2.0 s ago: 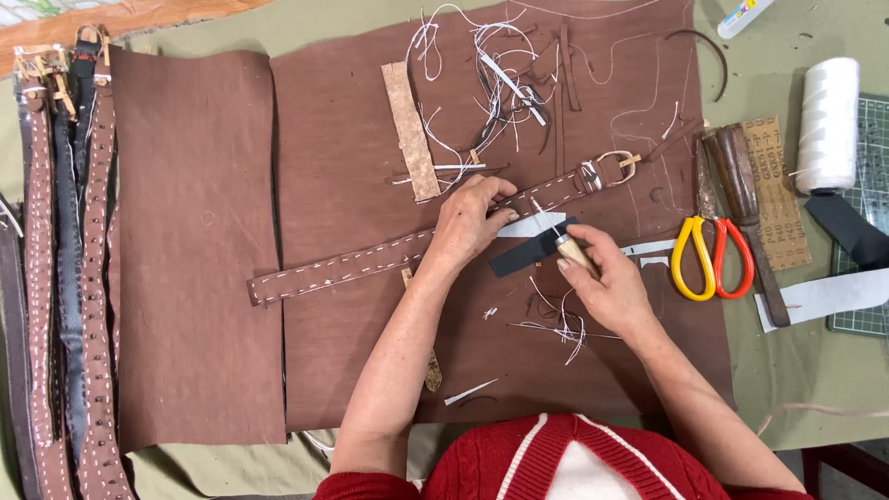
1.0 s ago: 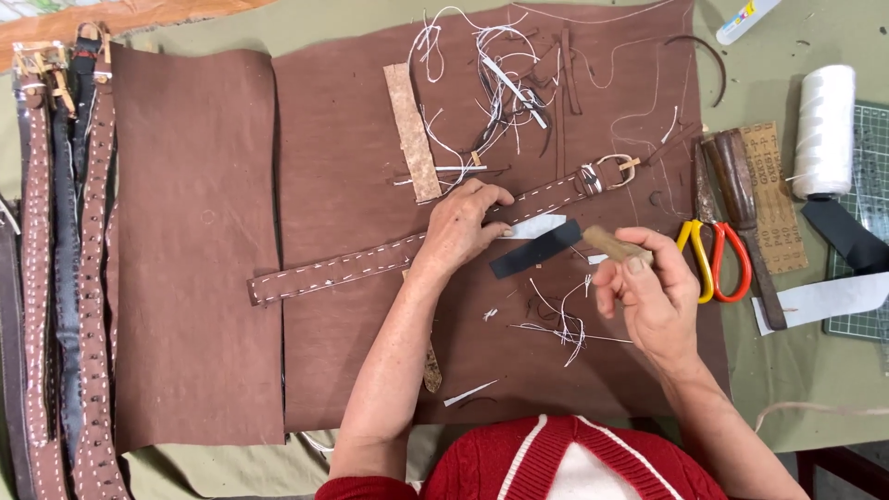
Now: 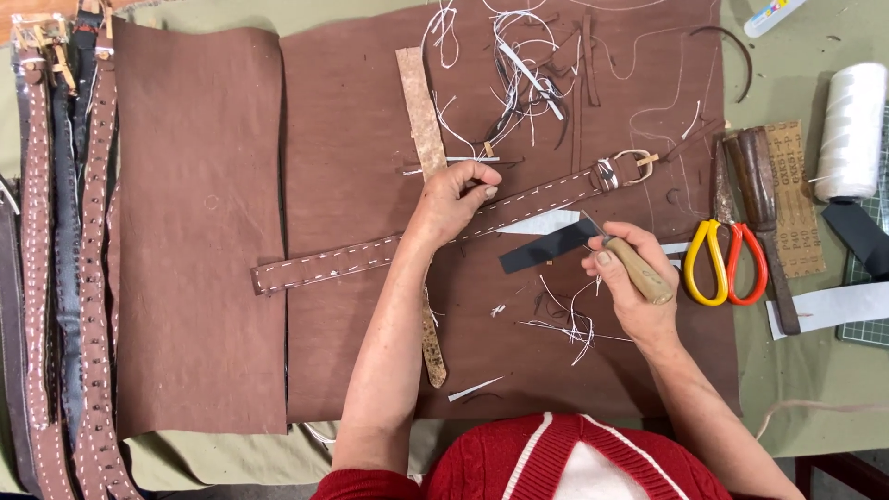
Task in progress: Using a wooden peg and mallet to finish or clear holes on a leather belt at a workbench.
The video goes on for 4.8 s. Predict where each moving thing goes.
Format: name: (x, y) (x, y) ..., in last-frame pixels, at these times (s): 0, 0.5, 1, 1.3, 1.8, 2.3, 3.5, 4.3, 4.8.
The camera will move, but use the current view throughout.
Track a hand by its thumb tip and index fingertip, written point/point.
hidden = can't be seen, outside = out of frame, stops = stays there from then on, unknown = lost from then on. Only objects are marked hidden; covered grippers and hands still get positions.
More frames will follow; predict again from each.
awl with pale wooden handle: (628, 258) (605, 248) (599, 244) (599, 244) (598, 244) (596, 245) (595, 243) (607, 248) (603, 243)
left hand: (494, 194)/(497, 183) (510, 211)/(506, 188) (510, 211)/(506, 188) (511, 211)/(507, 189) (510, 211)/(510, 190) (529, 216)/(536, 195) (526, 217)/(535, 199) (515, 224)/(523, 191) (515, 222)/(524, 192)
right hand: (602, 253)/(607, 231) (575, 233)/(576, 221) (568, 229)/(569, 218) (569, 229)/(571, 218) (566, 229)/(569, 217) (563, 228)/(565, 216) (563, 230)/(561, 220) (577, 230)/(577, 219) (570, 226)/(570, 214)

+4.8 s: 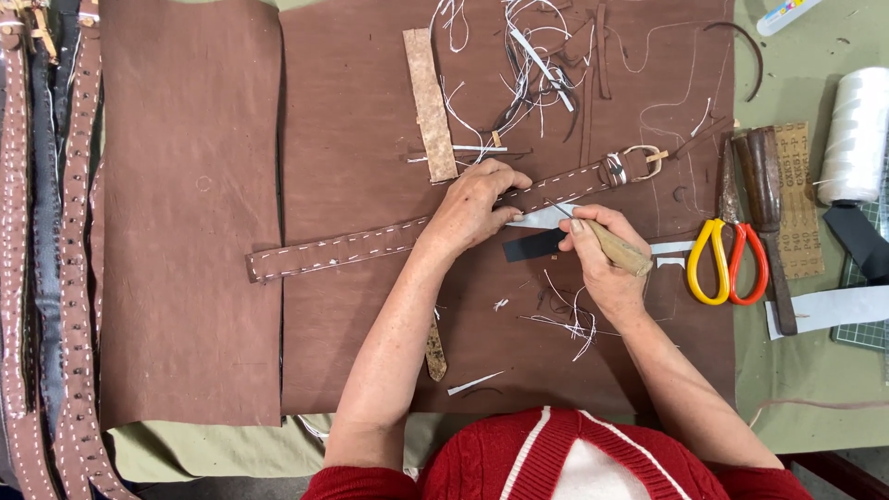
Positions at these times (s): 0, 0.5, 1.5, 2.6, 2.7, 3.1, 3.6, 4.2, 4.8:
awl with pale wooden handle: (608, 240) (608, 240) (573, 156) (552, 152) (549, 152) (549, 156) (551, 153) (562, 163) (562, 167)
dark wood and metal mallet tool: (765, 222) (765, 222) (765, 222) (765, 222) (765, 222) (768, 215) (762, 213) (733, 163) (704, 134)
left hand: (517, 216)/(528, 186) (517, 217)/(526, 186) (538, 170)/(534, 131) (572, 175)/(571, 136) (569, 173)/(570, 135) (566, 177)/(568, 143) (568, 171)/(570, 138) (584, 191)/(582, 151) (578, 190)/(579, 157)
right hand: (575, 222)/(576, 210) (575, 218)/(575, 208) (543, 183)/(542, 179) (579, 237)/(570, 222) (588, 241)/(580, 227) (762, 222)/(784, 201) (753, 220)/(780, 202) (702, 180)/(740, 132) (687, 209)/(733, 149)

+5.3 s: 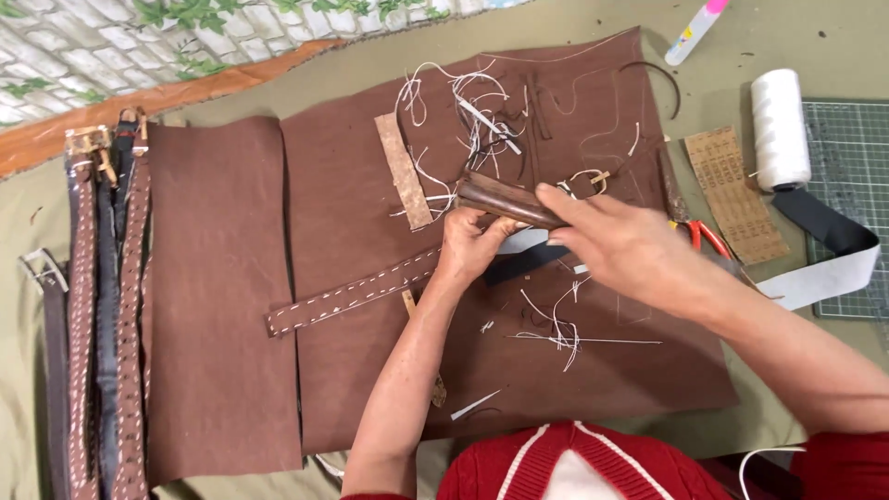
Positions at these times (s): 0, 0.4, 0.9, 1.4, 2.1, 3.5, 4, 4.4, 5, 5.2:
awl with pale wooden handle: (504, 206) (503, 208) (520, 214) (514, 213) (524, 202) (512, 202) (512, 206) (515, 211) (510, 206) (506, 205)
dark wood and metal mallet tool: (556, 215) (698, 192) (702, 222) (702, 222) (702, 222) (702, 222) (693, 186) (576, 206) (629, 177) (682, 190)
left hand: (517, 218)/(516, 217) (522, 222)/(516, 198) (533, 227)/(524, 202) (496, 241)/(494, 236) (495, 243)/(494, 237) (521, 216)/(514, 183) (528, 220)/(513, 199) (530, 223)/(515, 209) (528, 221)/(511, 199) (522, 218)/(505, 196)
right hand: (562, 238)/(546, 192) (694, 204)/(711, 176) (534, 224)/(514, 203) (530, 213)/(511, 201) (526, 192)/(537, 178) (519, 214)/(506, 176) (685, 189)/(699, 161) (558, 226)/(567, 226) (614, 192)/(623, 148) (666, 198)/(676, 164)

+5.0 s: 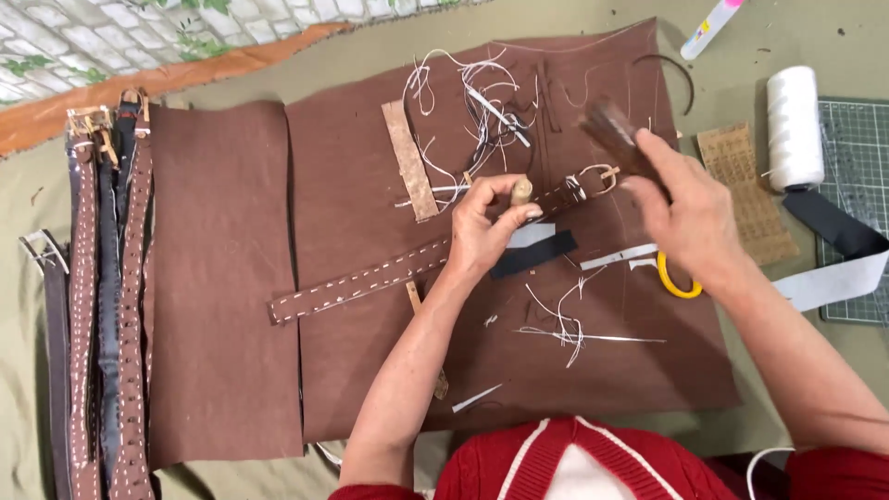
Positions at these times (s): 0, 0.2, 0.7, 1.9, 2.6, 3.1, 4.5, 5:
awl with pale wooden handle: (521, 193) (516, 193) hidden (561, 206) (574, 218) (558, 216) (571, 226) (581, 276)
dark wood and metal mallet tool: (646, 167) (696, 183) (725, 195) stops
left hand: (539, 209)/(522, 186) (533, 206)/(516, 183) (529, 212)/(515, 189) (506, 235)/(504, 225) (502, 230)/(502, 221) (504, 235)/(515, 220) (515, 240)/(516, 220) (515, 239)/(515, 221)
right hand: (629, 183)/(641, 136) (678, 191)/(690, 156) (526, 207)/(502, 189) (588, 202)/(583, 192) (587, 210)/(596, 202) (561, 221)/(566, 204) (550, 221)/(566, 209) (563, 280)/(551, 282)

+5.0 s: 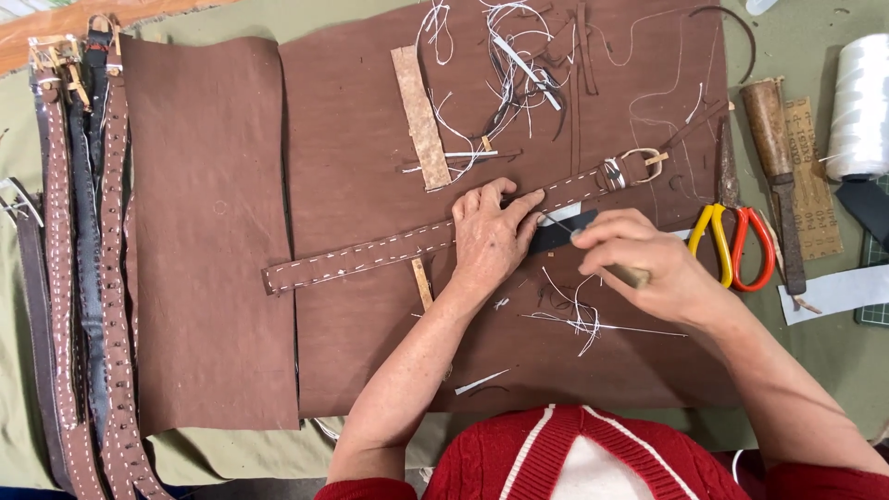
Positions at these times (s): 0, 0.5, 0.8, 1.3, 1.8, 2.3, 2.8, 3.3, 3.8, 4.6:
awl with pale wooden handle: (613, 265) (657, 180) (633, 194) (612, 200) (602, 201) (602, 201) (640, 195) (647, 193) (643, 193) (609, 193)
left hand: (537, 216)/(537, 196) (501, 217)/(508, 186) (479, 214)/(497, 182) (477, 208)/(492, 179) (477, 206)/(492, 179) (477, 207)/(493, 181) (473, 211)/(494, 183) (476, 211)/(497, 187) (476, 211)/(496, 187) (484, 205)/(499, 184)
right hand: (590, 268)/(578, 270) (666, 169)/(667, 171) (637, 181)/(639, 186) (616, 187)/(619, 184) (605, 188)/(608, 186) (604, 189)/(607, 186) (648, 178)/(657, 186) (653, 175)/(661, 184) (650, 176)/(657, 186) (608, 175)/(615, 181)

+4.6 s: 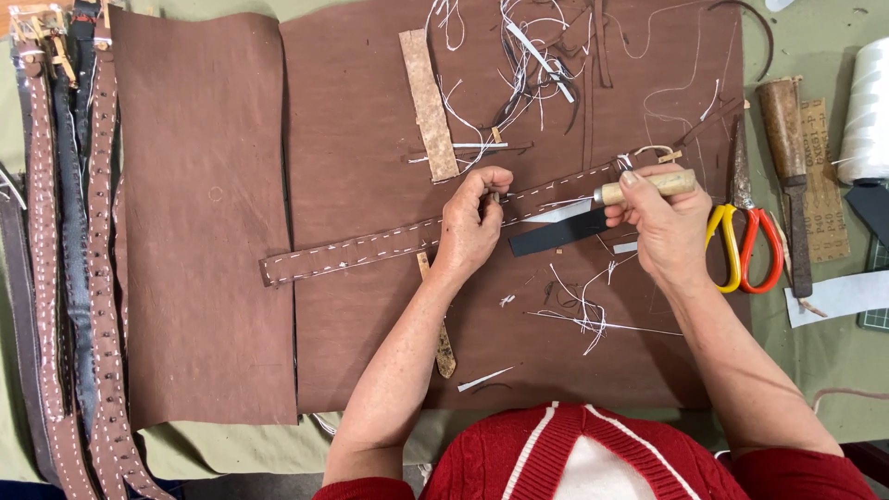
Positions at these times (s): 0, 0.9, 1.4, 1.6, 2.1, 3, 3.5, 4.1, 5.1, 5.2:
awl with pale wooden handle: (622, 190) (613, 191) (609, 191) (607, 190) (595, 180) (608, 178) (606, 178) (572, 183) (529, 170) (528, 169)
left hand: (493, 199)/(509, 177) (492, 199)/(509, 178) (492, 200)/(508, 179) (493, 198)/(509, 179) (493, 200)/(509, 180) (493, 200)/(510, 181) (492, 200)/(510, 181) (497, 201)/(513, 180) (549, 193)/(536, 147) (548, 193)/(536, 150)
right hand: (623, 171)/(629, 178) (613, 170)/(620, 177) (610, 171)/(616, 176) (609, 170)/(614, 176) (568, 182)/(588, 171) (589, 170)/(605, 169) (587, 173)/(602, 171) (552, 204)/(558, 182) (673, 189)/(685, 171) (705, 208)/(724, 194)

